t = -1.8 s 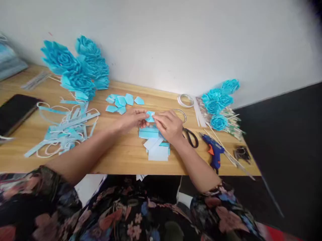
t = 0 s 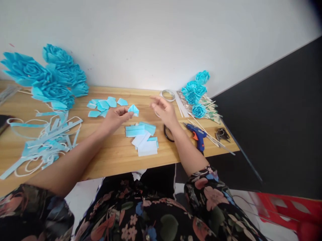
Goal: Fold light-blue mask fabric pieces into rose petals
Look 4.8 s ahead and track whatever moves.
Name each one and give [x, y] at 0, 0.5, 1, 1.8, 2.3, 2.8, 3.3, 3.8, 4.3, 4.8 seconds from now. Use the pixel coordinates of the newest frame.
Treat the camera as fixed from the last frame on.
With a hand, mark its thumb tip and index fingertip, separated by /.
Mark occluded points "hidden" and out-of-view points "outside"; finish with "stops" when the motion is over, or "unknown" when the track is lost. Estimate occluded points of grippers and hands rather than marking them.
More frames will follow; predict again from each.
left hand: [135, 114]/[131, 117] [135, 114]/[131, 119] [135, 114]/[133, 119] [136, 115]/[133, 120] [136, 116]/[132, 122] [136, 117]/[133, 123] [136, 114]/[133, 121] [135, 113]/[131, 119] stops
right hand: [153, 104]/[149, 98] [165, 117]/[164, 117] [167, 114]/[165, 115] [144, 107]/[143, 102] [145, 111]/[142, 112] [144, 112]/[140, 112] [142, 112]/[139, 114] [145, 111]/[140, 107] [139, 114]/[137, 106] [141, 113]/[138, 106]

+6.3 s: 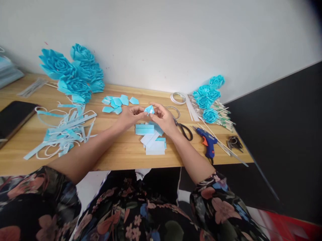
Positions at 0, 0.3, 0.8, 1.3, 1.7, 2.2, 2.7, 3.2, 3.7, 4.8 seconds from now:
light-blue folded fabric petal: [149, 110] [149, 110] [150, 112] [151, 116] [151, 114] [151, 113] [149, 113] [149, 112] [146, 104] hidden
left hand: [149, 113]/[146, 115] [146, 113]/[143, 116] [148, 113]/[144, 116] [149, 116]/[147, 118] [147, 113]/[145, 116] [147, 112]/[143, 114] [149, 114]/[145, 116] [148, 114]/[145, 116] [142, 105]/[138, 108] [119, 98]/[120, 101]
right hand: [149, 115]/[149, 104] [150, 114]/[148, 105] [153, 110]/[150, 104] [152, 112]/[151, 104] [156, 108]/[153, 103] [154, 109]/[153, 103] [154, 110]/[151, 104] [152, 111]/[150, 103] [155, 110]/[154, 100] [163, 104]/[161, 99]

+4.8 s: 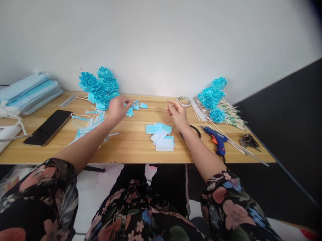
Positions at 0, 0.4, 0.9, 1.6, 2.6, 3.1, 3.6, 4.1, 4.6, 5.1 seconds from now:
light-blue folded fabric petal: hidden [145, 115] [145, 115] [152, 107] [153, 106] [158, 103] [156, 104] [152, 114] [151, 116] [151, 113]
light-blue folded fabric petal: [143, 106] [143, 106] [143, 106] [143, 106] [143, 106] [145, 107] [149, 98] [144, 111] [143, 114] [145, 111]
left hand: [132, 103]/[132, 106] [135, 109]/[136, 103] [138, 105]/[140, 106] [144, 106]/[146, 103] [152, 108]/[147, 114] [142, 108]/[143, 107] [148, 97]/[148, 100] [143, 107]/[142, 110] [144, 107]/[145, 113] [145, 112]/[148, 107]
right hand: [169, 106]/[167, 102] [168, 106]/[167, 102] [161, 111]/[158, 107] [154, 108]/[155, 105] [156, 105]/[155, 100] [163, 102]/[162, 102] [160, 102]/[159, 101] [152, 109]/[151, 104] [150, 112]/[149, 107] [152, 108]/[151, 104]

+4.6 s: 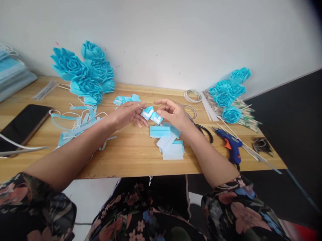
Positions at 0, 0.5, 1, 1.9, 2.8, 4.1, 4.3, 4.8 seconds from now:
light-blue folded fabric petal: [157, 118] [158, 114] [157, 115] [152, 110] [151, 112] [150, 109] [150, 109] [153, 105]
light-blue folded fabric petal: [147, 113] [149, 109] [149, 109] [155, 123] [154, 123] [150, 108] [141, 96] [142, 99]
left hand: [149, 105]/[150, 113] [149, 112]/[152, 104] [149, 112]/[152, 102] [151, 124]/[155, 104] [152, 123]/[157, 108] [147, 108]/[144, 109] [138, 97]/[135, 98] [141, 99]/[135, 99]
right hand: [157, 112]/[154, 104] [160, 107]/[157, 101] [159, 109]/[157, 102] [155, 109]/[156, 103] [154, 110]/[154, 103] [160, 106]/[157, 99] [158, 110]/[154, 104] [156, 105]/[151, 102]

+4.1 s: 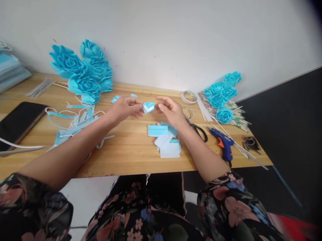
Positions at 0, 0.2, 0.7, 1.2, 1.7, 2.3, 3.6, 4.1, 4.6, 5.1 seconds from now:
light-blue folded fabric petal: [149, 109] [149, 108] [151, 105] [151, 109] [150, 112] [154, 107] [149, 103] [146, 98] stops
light-blue folded fabric petal: [148, 107] [140, 96] [141, 99] [142, 98] [143, 98] [145, 102] [150, 115] [147, 109] stops
left hand: [145, 107]/[143, 109] [137, 97]/[134, 98] [140, 99]/[135, 98] [140, 98]/[134, 97] [142, 97]/[137, 97] [143, 100]/[139, 101] [147, 111]/[144, 113] [146, 105]/[142, 107] stops
right hand: [158, 106]/[155, 99] [156, 110]/[153, 104] [155, 105]/[149, 102] [154, 107]/[152, 99] [150, 107]/[150, 95] [154, 98]/[157, 84] [153, 99]/[154, 85] [158, 93]/[152, 89] [149, 105]/[148, 92] [149, 105]/[148, 91]

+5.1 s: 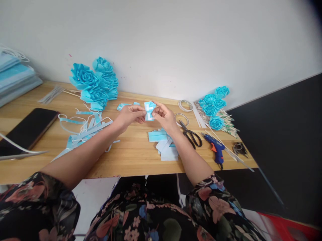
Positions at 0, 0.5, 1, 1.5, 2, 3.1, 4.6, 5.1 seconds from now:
light-blue folded fabric petal: [150, 106] [150, 106] [152, 107] [150, 108] [152, 114] [150, 106] hidden hidden
light-blue folded fabric petal: [150, 116] [150, 116] [150, 117] [150, 118] [150, 124] [151, 114] hidden hidden
left hand: [148, 113]/[146, 114] [148, 113]/[145, 114] [149, 110]/[146, 114] [148, 114]/[145, 116] [150, 119]/[146, 121] [150, 112]/[145, 115] [151, 131]/[152, 129] [154, 137]/[155, 137]
right hand: [152, 114]/[151, 102] [153, 112]/[151, 102] [152, 113]/[151, 103] [153, 111]/[151, 104] [155, 110]/[152, 104] [145, 119]/[146, 108] [186, 93]/[179, 87] [163, 155]/[163, 140]

